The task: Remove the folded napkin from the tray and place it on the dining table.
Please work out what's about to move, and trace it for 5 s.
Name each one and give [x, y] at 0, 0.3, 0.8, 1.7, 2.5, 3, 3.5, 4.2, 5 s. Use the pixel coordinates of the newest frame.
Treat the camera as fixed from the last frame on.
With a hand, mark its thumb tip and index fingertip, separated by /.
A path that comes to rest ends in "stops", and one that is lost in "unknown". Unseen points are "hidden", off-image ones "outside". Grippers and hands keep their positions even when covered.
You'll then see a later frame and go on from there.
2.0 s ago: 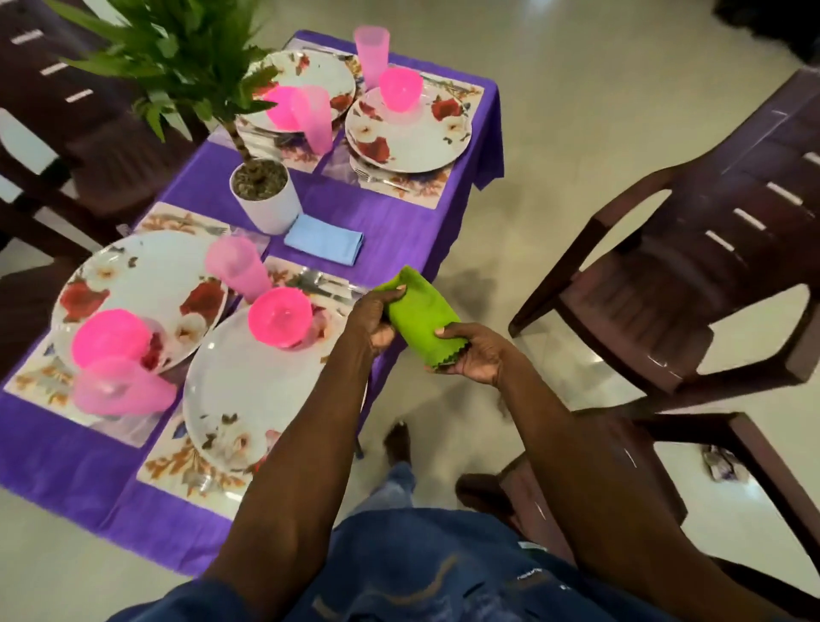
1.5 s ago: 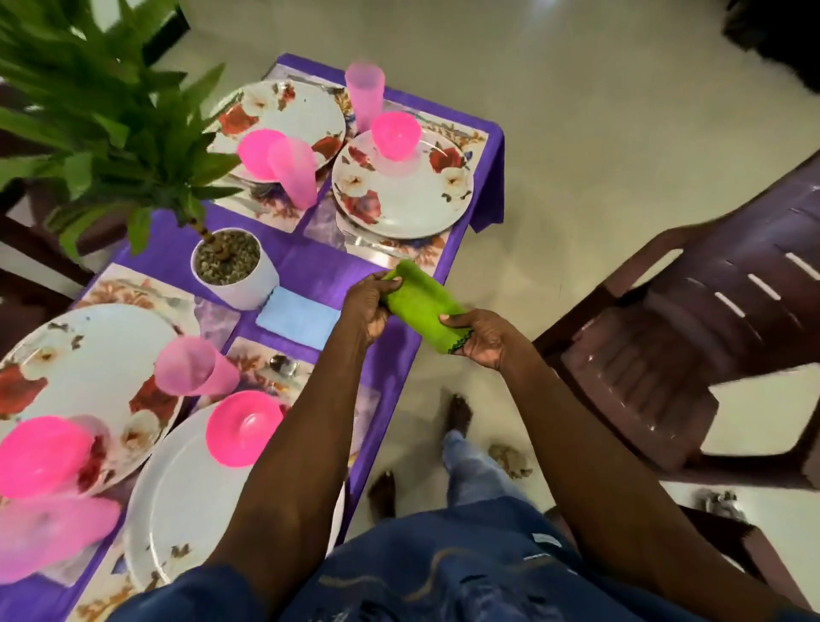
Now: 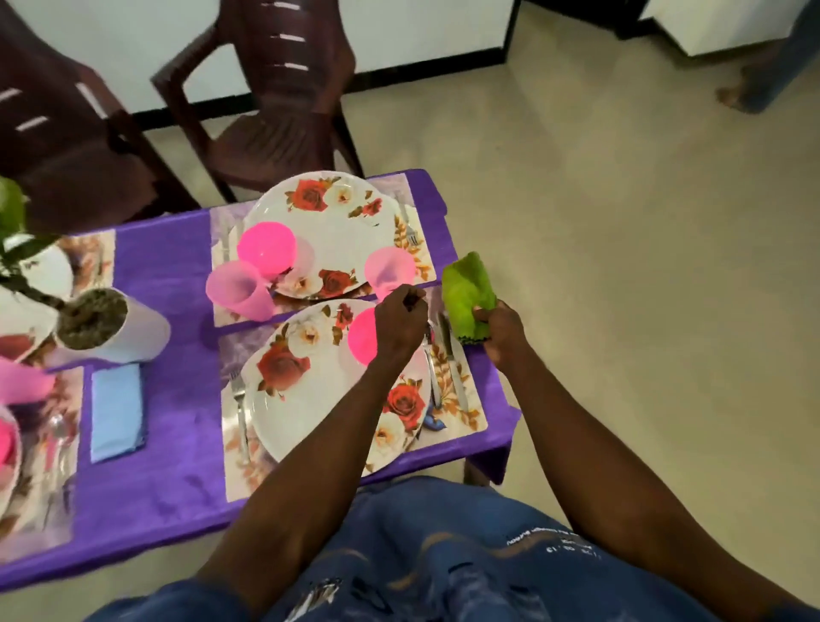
lime green napkin: [468, 296] [468, 288] [457, 282] [433, 279] [430, 284] [429, 277] [429, 275] [442, 294] hidden
left hand: [419, 303]/[423, 299] [417, 324]/[419, 321] [409, 337]/[410, 332] [396, 329]/[399, 326] [390, 331]/[391, 327] [392, 314]/[356, 293] [377, 329]/[350, 306] [322, 428]/[312, 419] outside
right hand: [470, 314]/[470, 302] [470, 307]/[468, 296] [469, 293]/[473, 282] [448, 282]/[444, 269] [448, 275]/[435, 266] [435, 290]/[437, 273] [436, 296]/[431, 278] [371, 402]/[353, 391] outside

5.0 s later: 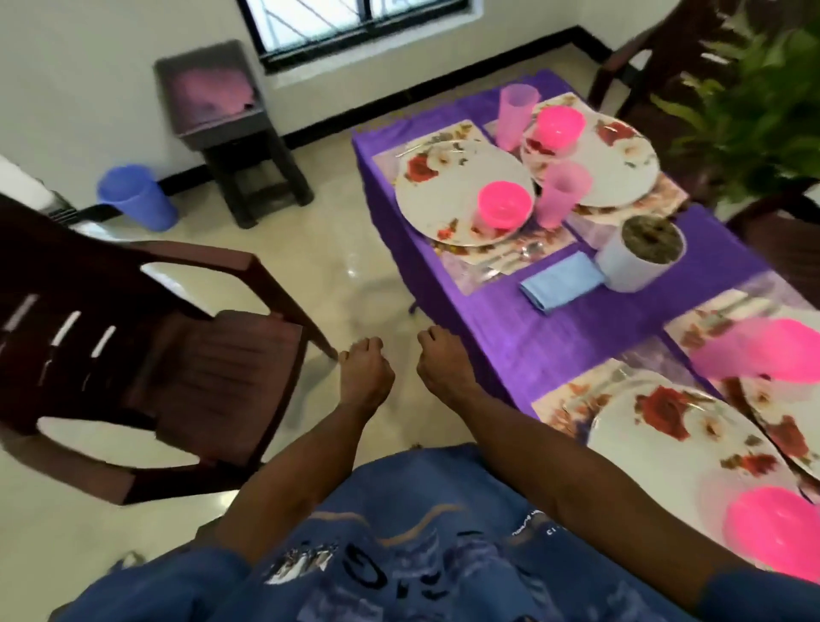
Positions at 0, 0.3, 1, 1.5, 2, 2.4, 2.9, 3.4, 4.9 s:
pink napkin: [211, 95] [211, 95] [211, 95] [211, 95] [211, 95] [211, 95] [218, 91] [216, 86] outside
left hand: [378, 359]/[378, 346] [327, 345]/[328, 335] [238, 195]/[240, 193] [194, 117]/[193, 117] [177, 79]/[177, 83] [192, 81]/[193, 89] [196, 104]/[190, 115] [193, 102]/[196, 107] outside
right hand: [432, 352]/[425, 344] [376, 320]/[370, 312] [293, 164]/[290, 162] [244, 89]/[245, 88] [223, 64]/[226, 67] [233, 68]/[237, 73] [234, 89]/[237, 89] [237, 84]/[238, 84] outside

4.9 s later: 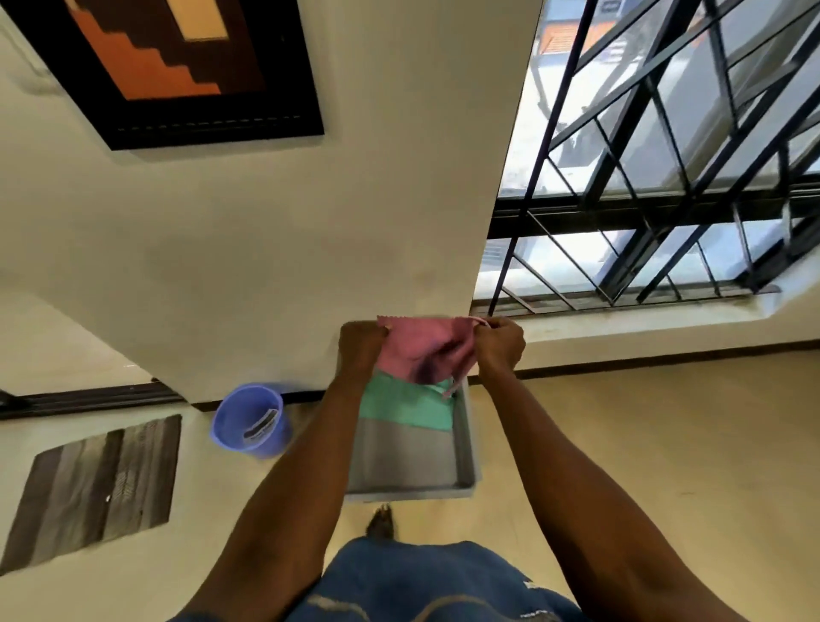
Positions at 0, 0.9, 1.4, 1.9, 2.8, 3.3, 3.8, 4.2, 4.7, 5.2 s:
pink napkin: [427, 348] [415, 386] [412, 397] [402, 397] [382, 360] [372, 334] [394, 300] [402, 277] [385, 271] [384, 312]
left hand: [383, 330]/[383, 335] [371, 365]/[376, 359] [402, 365]/[405, 364] [395, 362]/[401, 362] [365, 319]/[371, 319] [326, 312]/[340, 306] [338, 268]/[327, 239] [339, 259]/[357, 245] [343, 238]/[353, 222] [349, 270]/[342, 242]
right hand: [477, 327]/[475, 322] [462, 364]/[458, 358] [418, 366]/[409, 362] [409, 368]/[399, 375] [390, 334]/[386, 312] [386, 306]/[389, 294] [406, 256]/[409, 243] [425, 233]/[431, 228] [426, 246]/[402, 232] [394, 275]/[417, 260]

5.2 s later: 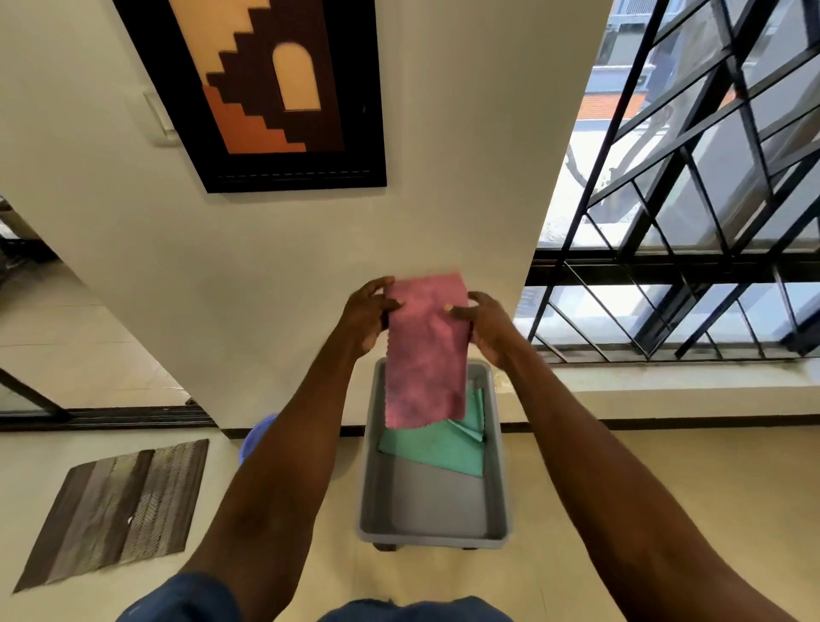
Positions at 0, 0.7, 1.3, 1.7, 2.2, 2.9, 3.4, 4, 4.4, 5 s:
pink napkin: [427, 349] [416, 412] [423, 385] [425, 359] [439, 368] [426, 382] [522, 425] outside outside outside
left hand: [403, 306]/[397, 281] [400, 379]/[405, 368] [386, 373]/[391, 356] [394, 328]/[392, 330] [411, 340]/[416, 334] [399, 378]/[410, 353] [499, 412]/[502, 410] [757, 389]/[784, 400] outside outside
right hand: [444, 313]/[464, 301] [447, 383]/[450, 378] [455, 370]/[455, 366] [459, 332]/[463, 339] [470, 335]/[467, 328] [454, 393]/[457, 364] [557, 439]/[550, 426] outside outside outside

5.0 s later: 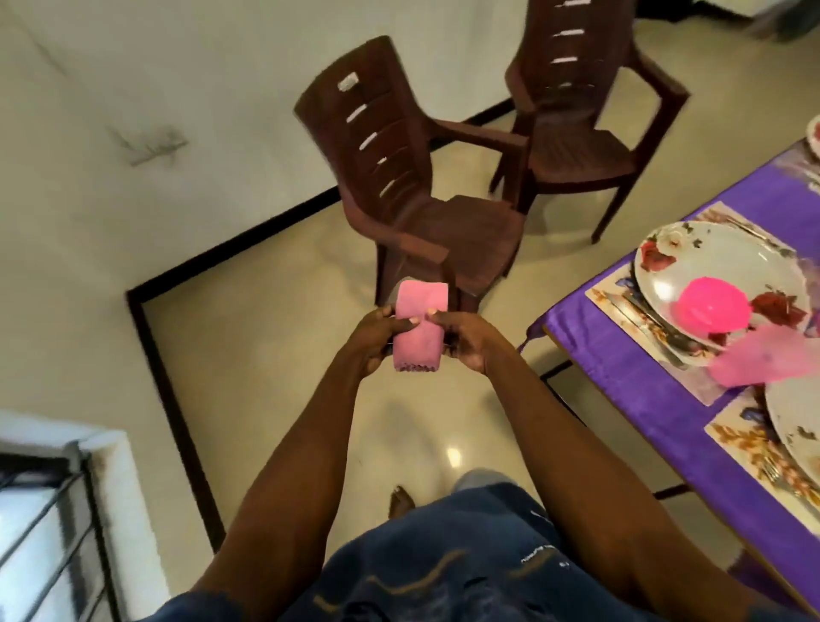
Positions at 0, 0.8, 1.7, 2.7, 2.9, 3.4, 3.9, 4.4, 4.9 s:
pink napkin: [419, 326] [589, 237] [648, 370] [663, 370] [663, 371] [657, 376] [650, 380] stops
left hand: [421, 325]/[418, 313] [588, 235]/[587, 235] [660, 319]/[642, 317] [694, 321]/[699, 332] [673, 325]/[684, 340] [640, 331]/[660, 368] [659, 344]/[676, 362] [554, 430]/[556, 446] [499, 518]/[498, 531]
right hand: [423, 318]/[424, 321] [609, 234]/[604, 245] [656, 387]/[645, 397] [639, 366]/[665, 399] [635, 359]/[663, 391] [639, 373]/[652, 408] [632, 388]/[643, 414] [501, 462]/[510, 484] [430, 546]/[437, 559]

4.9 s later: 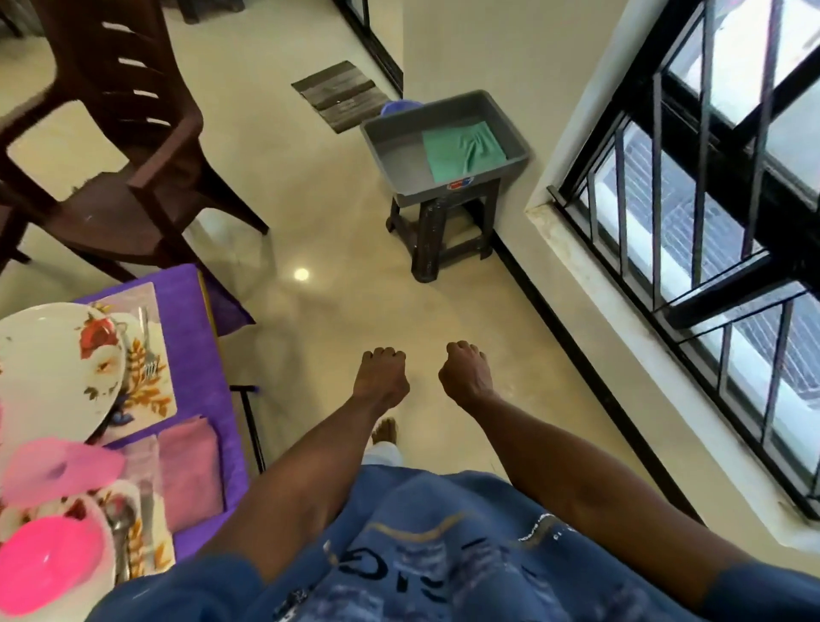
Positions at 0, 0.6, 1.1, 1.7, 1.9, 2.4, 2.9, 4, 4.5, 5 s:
mint green napkin: [464, 151] [464, 151] [464, 151] [464, 151] [464, 151] [464, 151] [465, 128] [436, 62] [421, 68] [437, 22]
left hand: [393, 374]/[395, 367] [380, 200]/[383, 200] [384, 134]/[388, 135] [407, 119]/[415, 121] [405, 132]/[413, 139] [413, 141]/[430, 140] [422, 116]/[427, 119] [424, 13]/[418, 11] outside outside
right hand: [456, 364]/[450, 356] [442, 207]/[440, 208] [442, 144]/[443, 149] [443, 143]/[451, 148] [435, 156]/[442, 159] [433, 177]/[449, 176] [444, 154]/[451, 153] [454, 46]/[453, 46] [446, 53]/[448, 63] [433, 2]/outside

